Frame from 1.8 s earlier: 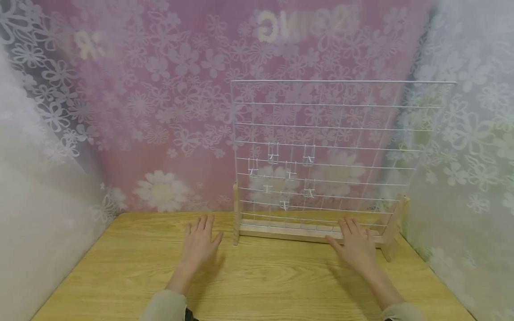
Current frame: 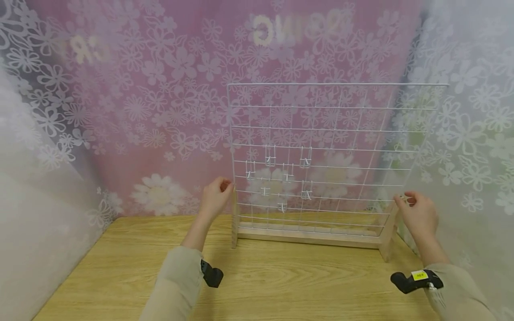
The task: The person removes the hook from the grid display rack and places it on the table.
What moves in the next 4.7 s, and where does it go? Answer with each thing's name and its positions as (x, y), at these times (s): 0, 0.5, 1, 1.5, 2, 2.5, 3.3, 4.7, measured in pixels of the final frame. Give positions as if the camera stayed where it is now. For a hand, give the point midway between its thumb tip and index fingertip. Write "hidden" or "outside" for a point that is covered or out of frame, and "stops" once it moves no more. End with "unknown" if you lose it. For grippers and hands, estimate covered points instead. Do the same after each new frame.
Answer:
white wire hook: (250, 172) (250, 172) (250, 172) (250, 172) (252, 173) (254, 172) (251, 170) (242, 190)
left hand: (239, 184) (247, 174) (252, 172) (256, 172) (258, 174) (260, 174) (257, 171) (244, 195)

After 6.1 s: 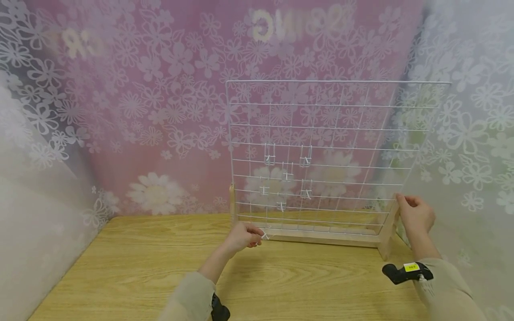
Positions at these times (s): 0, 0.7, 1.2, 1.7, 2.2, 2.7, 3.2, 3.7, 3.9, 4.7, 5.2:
white wire hook: (267, 235) (288, 257) (296, 267) (303, 275) (307, 280) stops
left hand: (269, 236) (289, 259) (295, 268) (301, 275) (304, 281) (305, 281) (302, 276) (289, 262) (283, 254) (270, 236) (265, 225)

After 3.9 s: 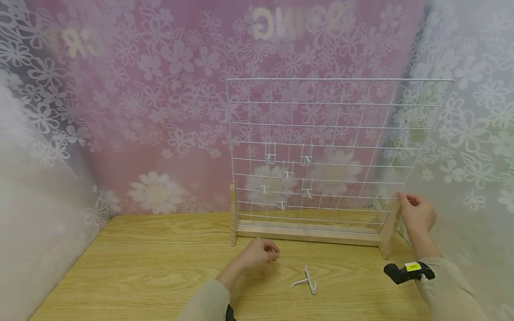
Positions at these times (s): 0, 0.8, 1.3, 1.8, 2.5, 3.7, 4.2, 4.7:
left hand: (284, 253) (271, 234) (266, 224) (262, 214) (264, 198) (272, 188) stops

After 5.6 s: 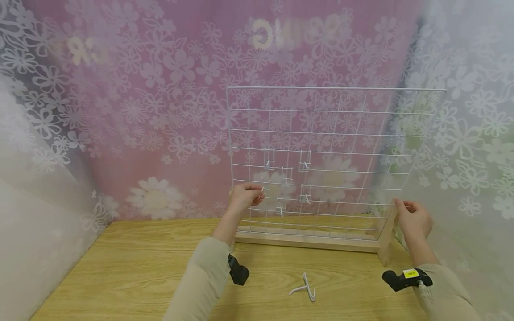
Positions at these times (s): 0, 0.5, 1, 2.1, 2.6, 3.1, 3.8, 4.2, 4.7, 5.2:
white wire hook: (264, 190) (261, 196) (261, 207) (263, 231) (267, 244) (269, 252) (273, 266) (276, 276) (276, 283) (277, 283)
left hand: (268, 190) (264, 197) (263, 208) (264, 233) (267, 244) (268, 252) (272, 266) (274, 274) (274, 281) (275, 283)

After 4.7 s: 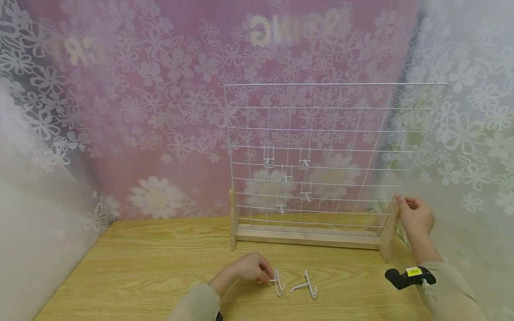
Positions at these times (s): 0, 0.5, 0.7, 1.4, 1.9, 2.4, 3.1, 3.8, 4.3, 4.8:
left hand: (275, 279) (275, 281) (275, 282) (276, 282) (275, 277) (273, 266) (273, 242) (276, 224) (278, 215) (284, 209)

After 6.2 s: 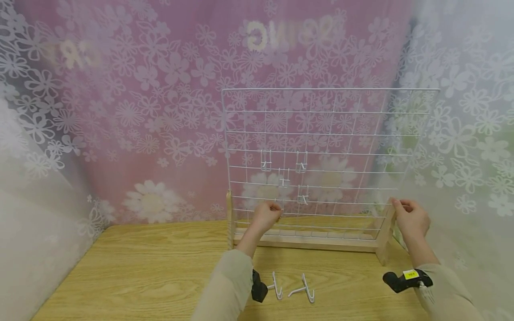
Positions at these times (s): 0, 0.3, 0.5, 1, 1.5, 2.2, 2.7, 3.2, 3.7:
white wire hook: (280, 211) (282, 211) (282, 211) (283, 210) (285, 208) (277, 210) (273, 218) (267, 222) (261, 226)
left hand: (287, 212) (287, 212) (286, 213) (286, 212) (288, 210) (281, 214) (277, 223) (270, 227) (263, 231)

